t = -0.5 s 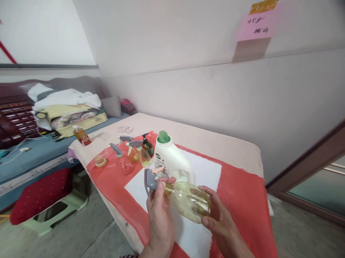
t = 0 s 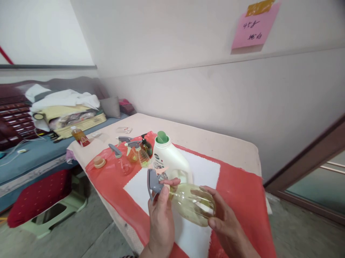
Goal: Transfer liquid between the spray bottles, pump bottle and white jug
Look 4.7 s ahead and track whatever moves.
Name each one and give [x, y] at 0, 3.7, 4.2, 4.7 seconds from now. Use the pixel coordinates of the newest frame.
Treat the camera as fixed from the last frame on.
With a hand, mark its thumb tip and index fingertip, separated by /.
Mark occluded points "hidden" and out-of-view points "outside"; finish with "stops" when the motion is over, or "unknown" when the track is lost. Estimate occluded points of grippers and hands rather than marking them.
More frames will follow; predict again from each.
clear yellow-green spray bottle: [194, 204] [188, 222] [183, 220] [178, 212]
gray trigger spray head with tube: [154, 181] [153, 180] [147, 179] [141, 179]
left hand: [164, 185]/[171, 182] [163, 189]/[171, 193] [158, 186]/[163, 188] [155, 184]/[161, 187]
right hand: [210, 218]/[201, 188] [204, 204]/[178, 208] unknown

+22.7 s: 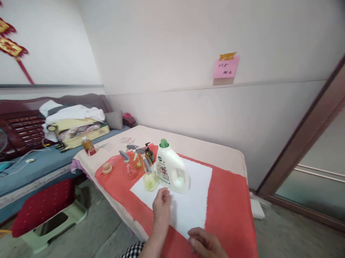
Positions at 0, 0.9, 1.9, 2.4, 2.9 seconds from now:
left hand: [168, 194]/[168, 190] [172, 191]/[179, 210] [166, 187]/[171, 205] [156, 179]/[143, 172] unknown
right hand: [189, 239]/[188, 237] [212, 210]/[210, 239] [219, 209]/[215, 235] [213, 208]/[210, 232] [209, 209]/[203, 229]

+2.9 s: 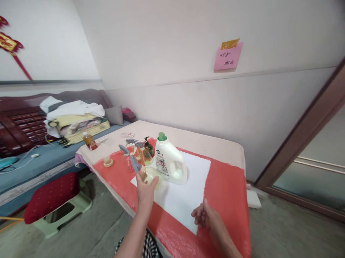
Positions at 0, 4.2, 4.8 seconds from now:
clear yellow-green spray bottle: hidden [168, 196] [163, 184]
right hand: [205, 199]/[199, 217] [167, 207]/[174, 190] [167, 162]/[175, 156]

